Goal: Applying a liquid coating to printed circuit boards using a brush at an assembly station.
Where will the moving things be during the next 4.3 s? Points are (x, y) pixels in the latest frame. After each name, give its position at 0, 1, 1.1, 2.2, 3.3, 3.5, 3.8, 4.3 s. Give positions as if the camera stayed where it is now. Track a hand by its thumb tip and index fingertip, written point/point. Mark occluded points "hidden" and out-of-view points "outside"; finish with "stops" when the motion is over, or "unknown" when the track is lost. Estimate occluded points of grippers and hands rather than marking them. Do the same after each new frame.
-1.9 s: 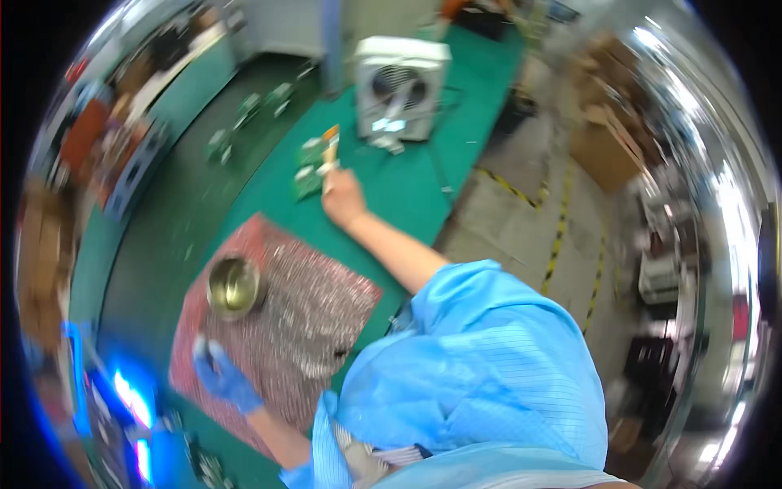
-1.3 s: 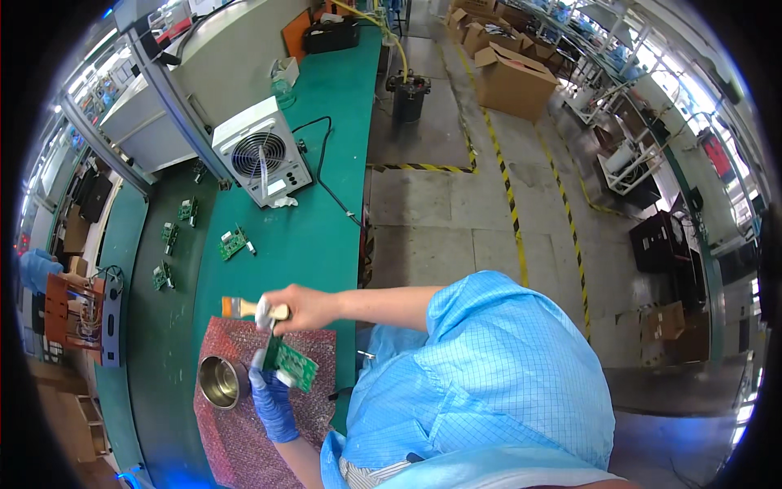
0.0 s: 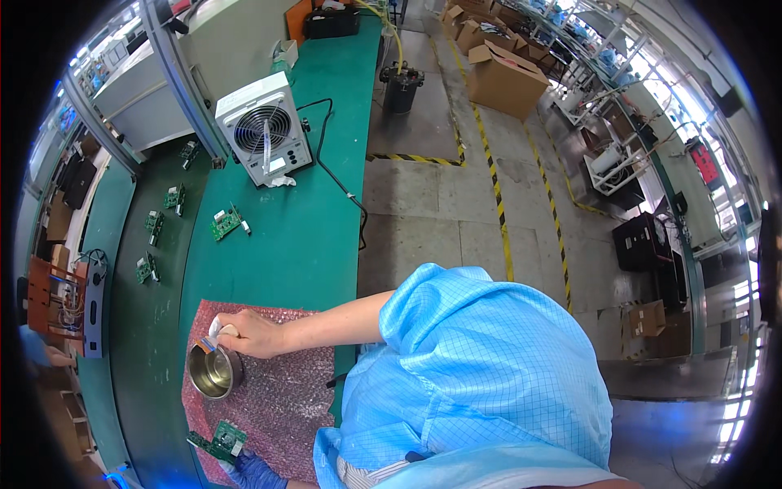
wooden brush with orange bristles: (217, 337) (202, 337) (205, 334) (208, 311) (227, 368) (217, 382) (241, 382) (231, 367)
green circuit board: (221, 443) (229, 454) (227, 442) (221, 423) (223, 412) (225, 407) (224, 414) (224, 416)
left hand: (219, 466)/(218, 454) (228, 472)/(222, 452) (228, 466)/(223, 449) (215, 436)/(214, 425) (210, 412)/(209, 404) (210, 408)/(208, 401) (212, 414)/(209, 406) (214, 417)/(210, 410)
right hand: (224, 340)/(219, 335) (214, 332)/(209, 341) (213, 323)/(210, 334) (196, 294)/(201, 299) (221, 356)/(221, 356) (218, 375)/(216, 376) (241, 374)/(236, 374) (231, 358)/(230, 357)

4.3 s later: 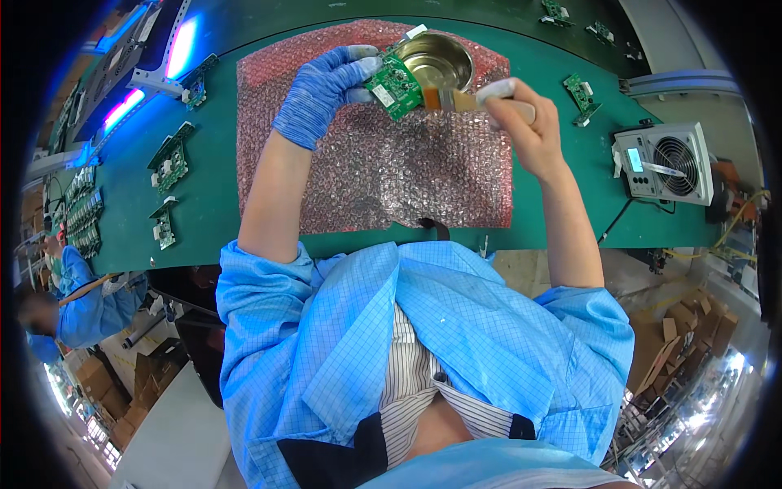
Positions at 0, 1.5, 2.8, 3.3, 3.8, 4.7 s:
wooden brush with orange bristles: (470, 103) outside outside (473, 75) (504, 72) (449, 79)
green circuit board: (396, 84) (275, 13) (208, 26) stops
green circuit board: outside outside (384, 36) (341, 74) (361, 80) (406, 102)
left hand: (373, 64)/(375, 56) (250, 20)/(246, 28) (362, 54)/(340, 29) (298, 89)/(300, 74) (317, 73)/(329, 67) (379, 75)/(388, 66)
right hand: (490, 107)/(482, 102) (476, 8)/(479, 5) (415, 16)/(422, 1) (489, 67)/(485, 68) (528, 69)/(522, 69) (473, 77)/(463, 73)

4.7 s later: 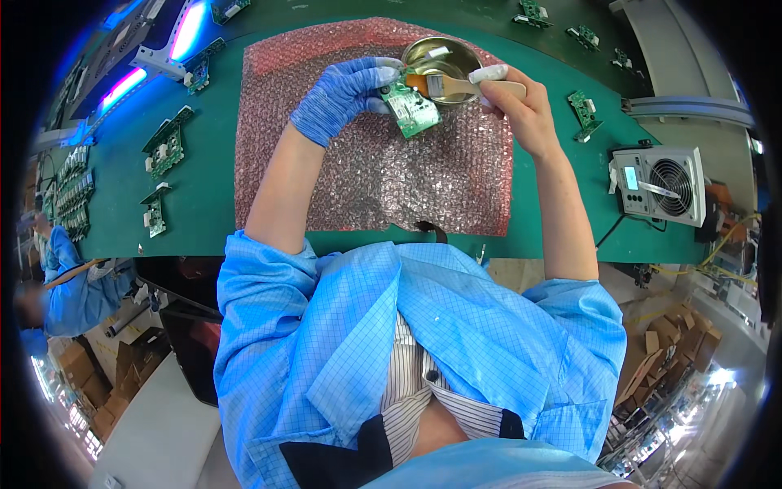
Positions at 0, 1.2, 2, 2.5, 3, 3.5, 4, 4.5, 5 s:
wooden brush with orange bristles: (462, 87) (460, 106) (449, 103) (499, 50) outside outside outside outside (485, 83)
green circuit board: (411, 104) (395, 93) (387, 58) (358, 35) outside stops
green circuit board: outside outside outside outside outside outside outside (348, 46) (334, 81)
left hand: (391, 75)/(400, 67) (375, 70)/(381, 58) (359, 54)/(356, 42) (328, 26)/(331, 27) (258, 16)/(255, 18) (334, 34)/(335, 30) (369, 42)/(354, 33) (354, 68)/(347, 53) (311, 78)/(318, 71)
right hand: (486, 88)/(476, 82) (484, 111)/(472, 103) (474, 104)/(465, 98) (524, 63)/(518, 57) outside outside outside (381, 35)/(399, 4) (503, 77)/(501, 77)

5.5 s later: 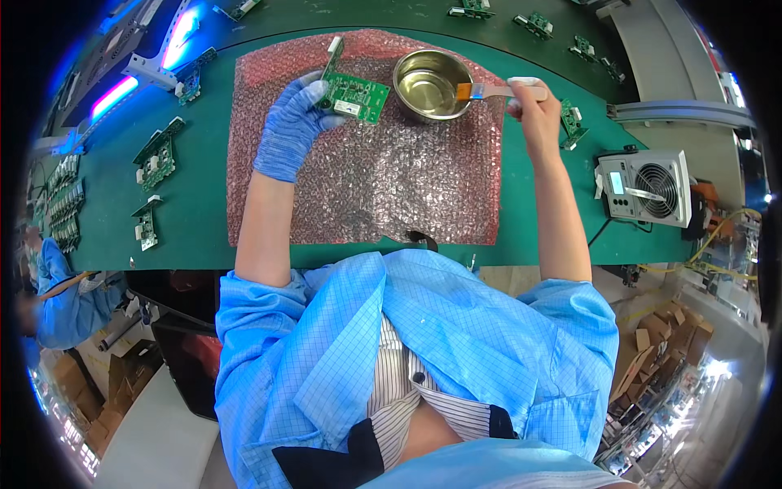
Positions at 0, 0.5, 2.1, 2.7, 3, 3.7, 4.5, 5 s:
wooden brush with orange bristles: (495, 92) (471, 91) (444, 97) (441, 110) (430, 124) (591, 138) (438, 100) (461, 97)
green circuit board: (354, 95) (395, 110) (394, 107) (377, 77) (379, 63) (275, 7) stops
green circuit board: (572, 125) (572, 125) (572, 125) (572, 125) (572, 125) (572, 125) (386, 172) (333, 126)
left hand: (320, 88)/(327, 77) (367, 77)/(378, 74) (368, 84)/(371, 71) (347, 74)/(346, 60) (349, 58)/(344, 47) (279, 15)/(277, 15) (392, 128)/(403, 130) (295, 119)/(305, 119)
right hand: (516, 84)/(511, 86) (507, 91)/(496, 81) (476, 106)/(467, 100) (465, 115)/(457, 109) (452, 121)/(446, 117) (567, 138)/(586, 141) (446, 150)/(454, 130) (475, 92)/(475, 92)

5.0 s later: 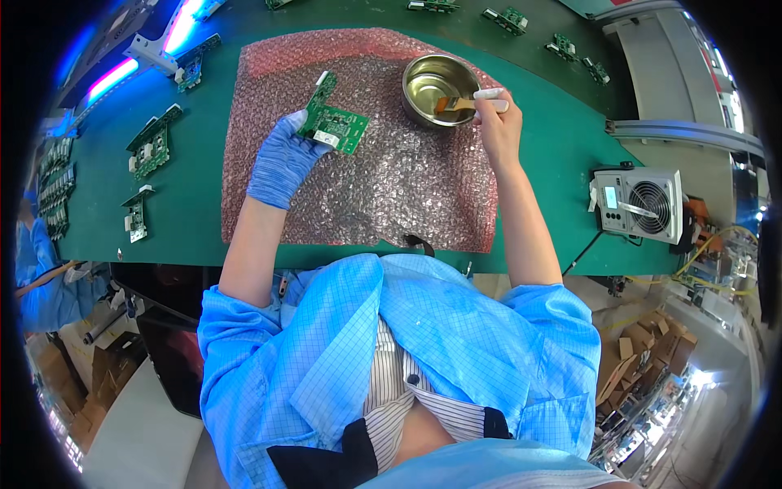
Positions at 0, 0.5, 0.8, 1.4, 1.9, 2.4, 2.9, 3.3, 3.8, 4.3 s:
wooden brush with orange bristles: (467, 104) (522, 113) (499, 108) (468, 126) (449, 120) (446, 120) (464, 127) (455, 133) (440, 126) (493, 124)
green circuit board: (335, 123) (372, 116) (405, 125) (409, 124) (409, 124) (410, 118) (404, 110) (401, 87) (391, 65) outside
left hand: (299, 113)/(309, 113) (342, 90)/(350, 89) (383, 89)/(394, 88) (397, 93)/(404, 89) (399, 90)/(401, 84) (398, 86)/(400, 78) (388, 85)/(394, 75) (371, 80)/(373, 67) (367, 53)/(365, 44) (289, 2)/(284, 2)
right hand: (482, 100)/(481, 100) (543, 114)/(540, 112) (529, 119)/(520, 105) (493, 130)/(482, 121) (466, 131)/(458, 119) (465, 138)/(458, 128) (491, 139)/(478, 129) (475, 142)/(467, 134) (465, 134)/(458, 128) (513, 135)/(512, 128)

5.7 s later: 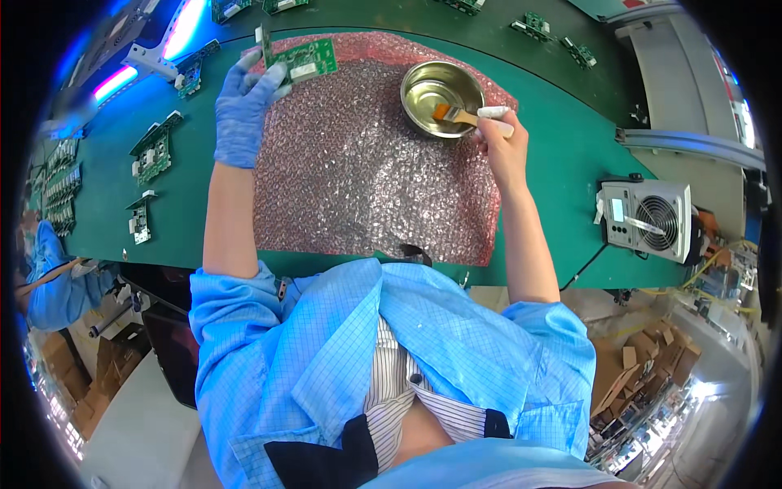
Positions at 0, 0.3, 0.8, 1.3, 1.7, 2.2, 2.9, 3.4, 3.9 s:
wooden brush with orange bristles: (469, 119) (492, 112) (498, 122) (448, 128) (446, 136) (454, 148) (442, 150) (434, 143) (484, 134)
green circuit board: (302, 59) (302, 85) (384, 133) (394, 145) (389, 134) (381, 127) (387, 108) (380, 80) outside
left hand: (279, 71)/(260, 54) (271, 93)/(283, 85) (362, 93)/(375, 93) (378, 104)/(388, 97) (374, 99)/(381, 93) (371, 96)/(375, 88) (356, 94)/(358, 84) (348, 67)/(347, 59) outside
right hand: (483, 119)/(483, 115) (513, 114)/(509, 112) (532, 132)/(525, 121) (474, 138)/(467, 126) (469, 150)/(462, 137) (477, 162)/(468, 148) (465, 155)/(459, 147) (455, 149)/(449, 143) (508, 151)/(506, 144)

